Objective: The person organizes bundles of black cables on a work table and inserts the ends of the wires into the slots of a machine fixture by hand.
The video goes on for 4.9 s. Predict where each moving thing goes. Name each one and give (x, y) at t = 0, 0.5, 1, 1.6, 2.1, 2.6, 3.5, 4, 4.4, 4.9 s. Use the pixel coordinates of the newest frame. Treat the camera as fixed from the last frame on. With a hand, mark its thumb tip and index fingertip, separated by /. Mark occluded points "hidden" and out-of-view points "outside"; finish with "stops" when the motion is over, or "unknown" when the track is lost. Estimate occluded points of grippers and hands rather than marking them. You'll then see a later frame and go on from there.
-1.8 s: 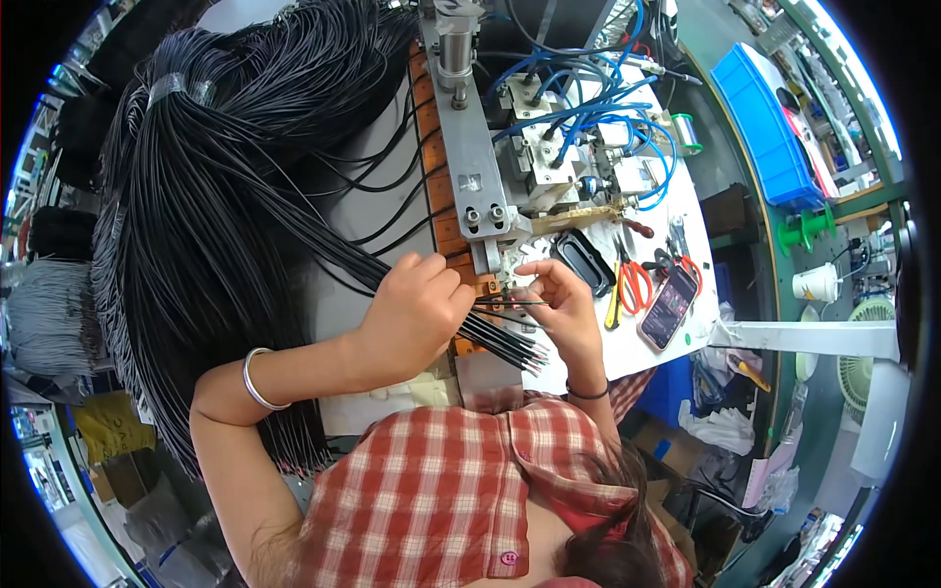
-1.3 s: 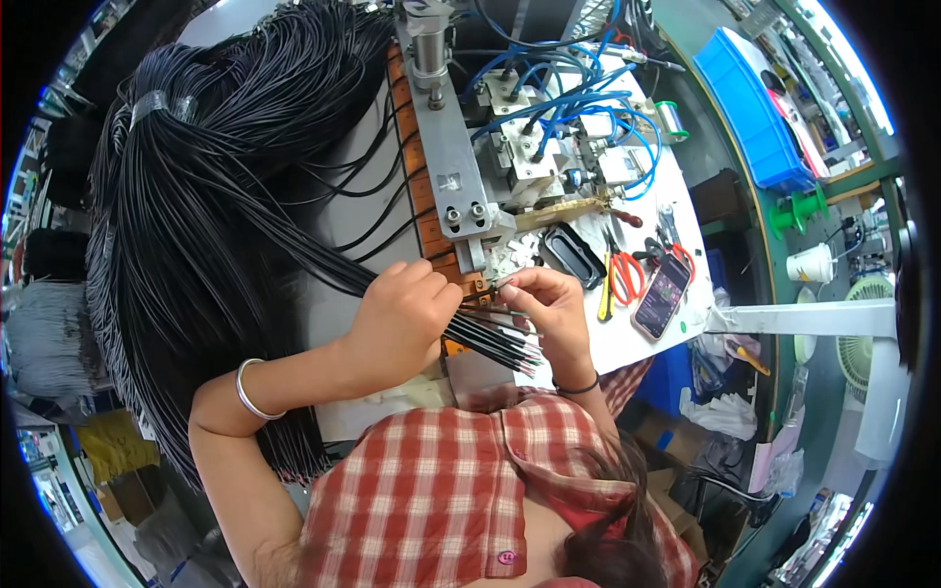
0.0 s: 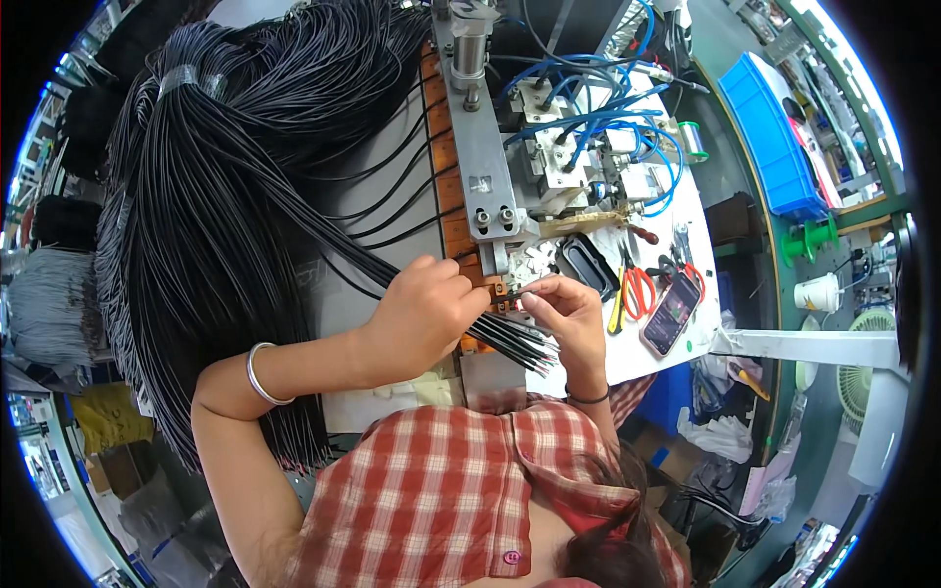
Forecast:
smartphone: (672, 313) (672, 313) (672, 313) (672, 313) (671, 312) (671, 316) (667, 309) (665, 306) (647, 310) (653, 311)
red-handled scissors: (635, 285) (635, 285) (635, 285) (635, 285) (635, 285) (638, 285) (666, 226) (663, 235) stops
yellow utility knife: (616, 309) (616, 309) (616, 309) (616, 309) (616, 309) (625, 297) (661, 221) (641, 239) stops
left hand: (453, 318)/(463, 312) (448, 320)/(454, 315) (444, 315)/(458, 312) (443, 321)/(453, 318) (448, 318)/(456, 318) (444, 321)/(449, 324) (443, 325)/(448, 327) (439, 328)/(443, 329) (439, 330)/(445, 331) (447, 313)/(476, 288)
right hand: (525, 297)/(523, 288) (517, 304)/(518, 306) (520, 289)/(522, 298) (513, 293)/(516, 300) (670, 306)/(699, 310) (621, 285)/(640, 268) (660, 215)/(673, 211) (700, 261)/(693, 261) (691, 265)/(686, 263) (613, 503)/(626, 505)

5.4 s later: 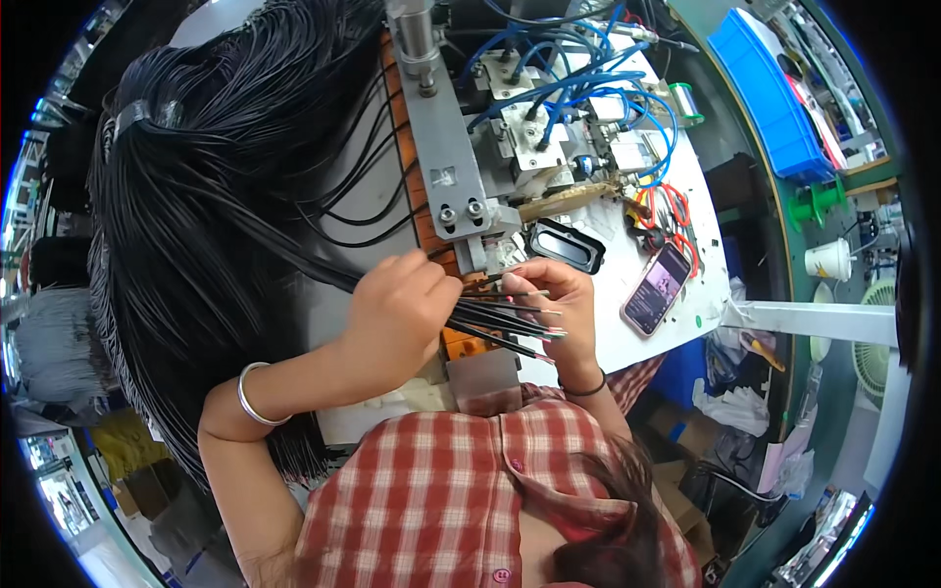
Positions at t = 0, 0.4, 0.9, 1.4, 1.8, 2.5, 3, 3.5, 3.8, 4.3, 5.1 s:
bunch of black cables: (347, 278) (353, 281) (361, 282) (370, 281) (365, 284) (363, 282) (364, 279) (352, 286) (354, 285) (373, 287) (365, 286)
left hand: (427, 316)/(451, 296) (432, 320)/(444, 312) (436, 317)/(441, 314) (435, 316)/(448, 313) (437, 316)/(451, 310) (435, 318)/(449, 314) (438, 316)/(449, 311) (435, 319)/(445, 309) (434, 319)/(442, 314) (445, 327)/(457, 323) (440, 318)/(445, 319)
right hand: (509, 281)/(506, 280) (511, 297)/(510, 296) (505, 282)/(509, 291) (502, 284)/(506, 289) (514, 289)/(514, 285) (504, 288)/(507, 291) (506, 284)/(506, 282) (513, 295)/(510, 290) (510, 298)/(507, 294) (514, 292)/(521, 299) (506, 282)/(510, 292)

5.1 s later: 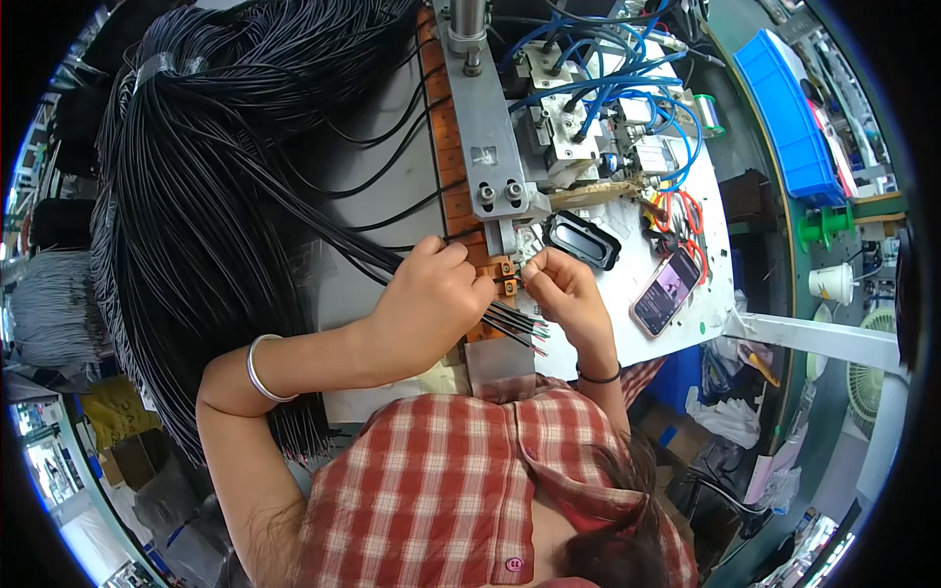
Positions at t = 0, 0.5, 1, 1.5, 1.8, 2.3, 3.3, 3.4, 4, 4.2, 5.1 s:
bunch of black cables: (385, 262) (377, 265) (377, 259) (390, 263) (370, 270) (353, 255) (374, 262) (371, 259) (376, 258) (385, 260) (379, 266)
left hand: (459, 300)/(465, 301) (462, 300)/(470, 297) (455, 302)/(467, 296) (463, 306)/(477, 301) (457, 300)/(461, 297) (430, 306)/(438, 298) (454, 298)/(473, 284) (452, 297)/(469, 285) (454, 299)/(469, 292) (465, 305)/(474, 302) (465, 300)/(476, 294)
right hand: (525, 270)/(528, 281) (539, 274)/(535, 268) (532, 301)/(526, 298) (533, 277)/(538, 284) (526, 270)/(524, 279) (744, 485)/(777, 424) (531, 274)/(528, 269) (529, 275)/(526, 269) (532, 279)/(528, 273) stops

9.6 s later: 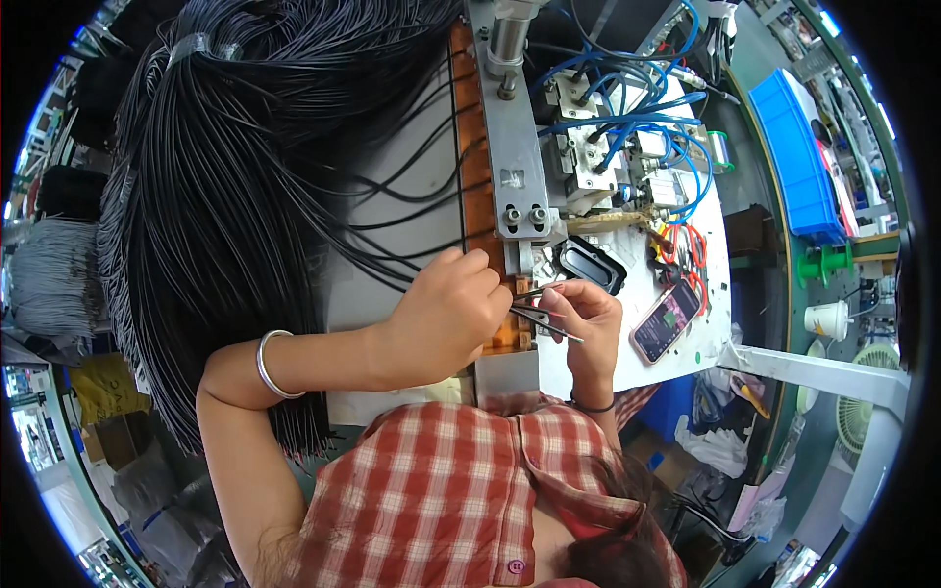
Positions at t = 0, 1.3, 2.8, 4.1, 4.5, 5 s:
bunch of black cables: (403, 273) (406, 275) (404, 269) (400, 275) (406, 278) (397, 298)

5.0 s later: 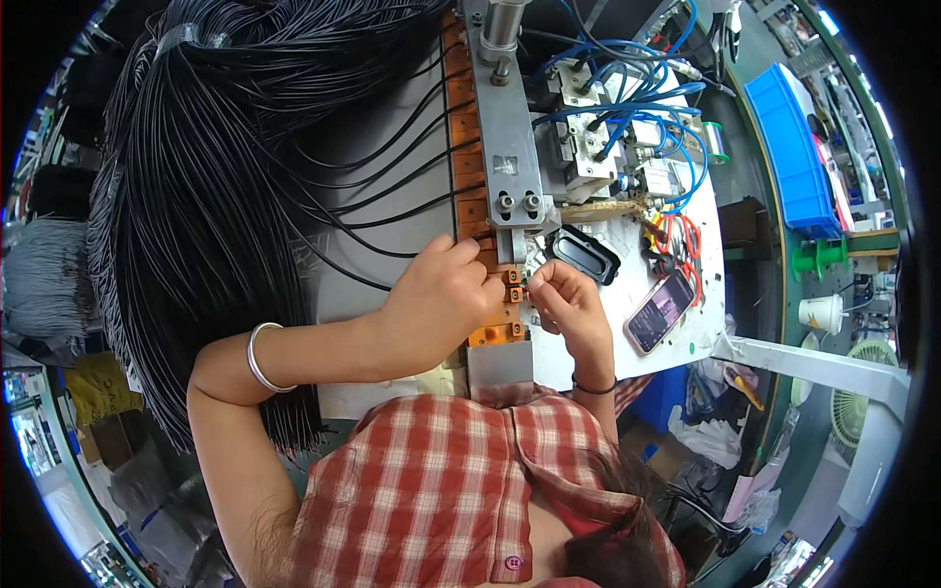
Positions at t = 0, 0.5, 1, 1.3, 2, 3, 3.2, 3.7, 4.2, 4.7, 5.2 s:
bunch of black cables: hidden (264, 269) (304, 299) (410, 254) (384, 248) (398, 256) stops
left hand: (461, 305)/(471, 303) (268, 203)/(265, 191) (337, 320)/(334, 323) (482, 318)/(497, 305) (456, 303)/(473, 291) (460, 306)/(468, 305) (466, 303)/(467, 305) (452, 308)/(477, 295) (454, 311)/(477, 298) (459, 305)/(478, 297) (469, 306)/(475, 303)
right hand: (533, 280)/(534, 286) (552, 298)/(544, 296) (543, 305)/(536, 310) (546, 294)/(540, 294) (534, 277)/(531, 271) (529, 279)/(527, 284) (529, 276)/(529, 275) (534, 283)/(535, 279) (532, 291)/(532, 291) (531, 275)/(531, 282) (536, 287)/(536, 280)

